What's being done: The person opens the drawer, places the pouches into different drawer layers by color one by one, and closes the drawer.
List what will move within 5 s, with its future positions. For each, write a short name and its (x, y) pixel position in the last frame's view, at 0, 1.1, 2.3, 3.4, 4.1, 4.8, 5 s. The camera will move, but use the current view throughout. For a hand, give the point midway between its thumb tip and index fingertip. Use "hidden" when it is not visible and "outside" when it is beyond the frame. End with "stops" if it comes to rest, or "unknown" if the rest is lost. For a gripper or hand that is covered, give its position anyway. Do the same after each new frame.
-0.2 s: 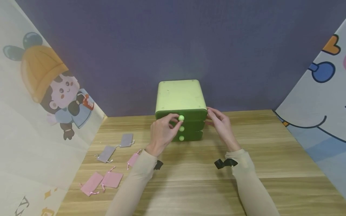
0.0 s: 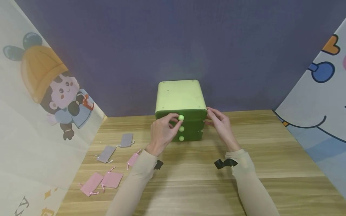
left hand: (182, 120) (182, 119) (183, 130) stops
right hand: (209, 109) (209, 112) (209, 113) (208, 117) stops

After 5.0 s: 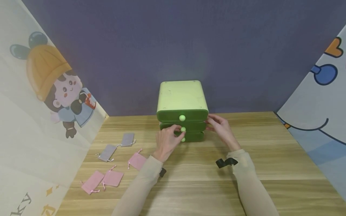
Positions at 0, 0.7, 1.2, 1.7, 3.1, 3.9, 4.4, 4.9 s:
left hand: (185, 131) (185, 131) (185, 131) (185, 133) (185, 135) (185, 137) (186, 139) (186, 141)

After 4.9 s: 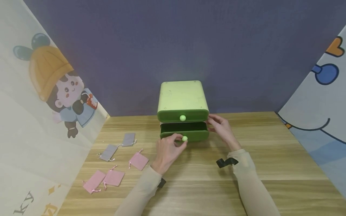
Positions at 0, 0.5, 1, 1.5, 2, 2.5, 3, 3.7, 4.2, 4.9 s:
left hand: (187, 141) (187, 142) (187, 145) (187, 147) (187, 149) (188, 151) (187, 153) (177, 153) (168, 154) (150, 155)

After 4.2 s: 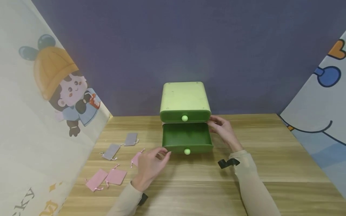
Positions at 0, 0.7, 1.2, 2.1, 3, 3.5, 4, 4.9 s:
pink drawstring pouch: (138, 158) (138, 158) (138, 158) (141, 159) (141, 159) (140, 158) (140, 150) (140, 146)
left hand: (170, 154) (152, 155) (144, 156) (140, 164) (139, 164) (139, 161) (136, 153) (137, 150)

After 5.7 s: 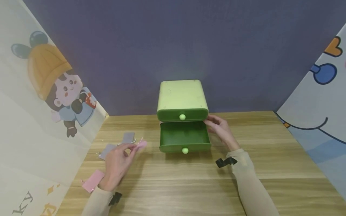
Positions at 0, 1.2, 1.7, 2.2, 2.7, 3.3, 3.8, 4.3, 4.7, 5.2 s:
pink drawstring pouch: (141, 145) (146, 139) (150, 136) (158, 134) (164, 134) (168, 134) (170, 134) (172, 132) (172, 130) (174, 129)
left hand: (137, 149) (141, 143) (144, 139) (151, 137) (159, 136) (162, 135) (164, 133) (166, 131) stops

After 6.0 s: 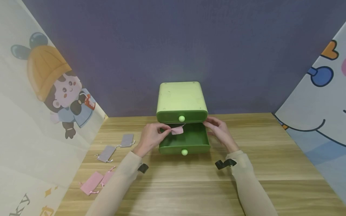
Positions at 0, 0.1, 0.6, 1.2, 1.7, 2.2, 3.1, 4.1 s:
left hand: (172, 131) (173, 131) (172, 131) (167, 132) (150, 143) (140, 154) (133, 163) (123, 175)

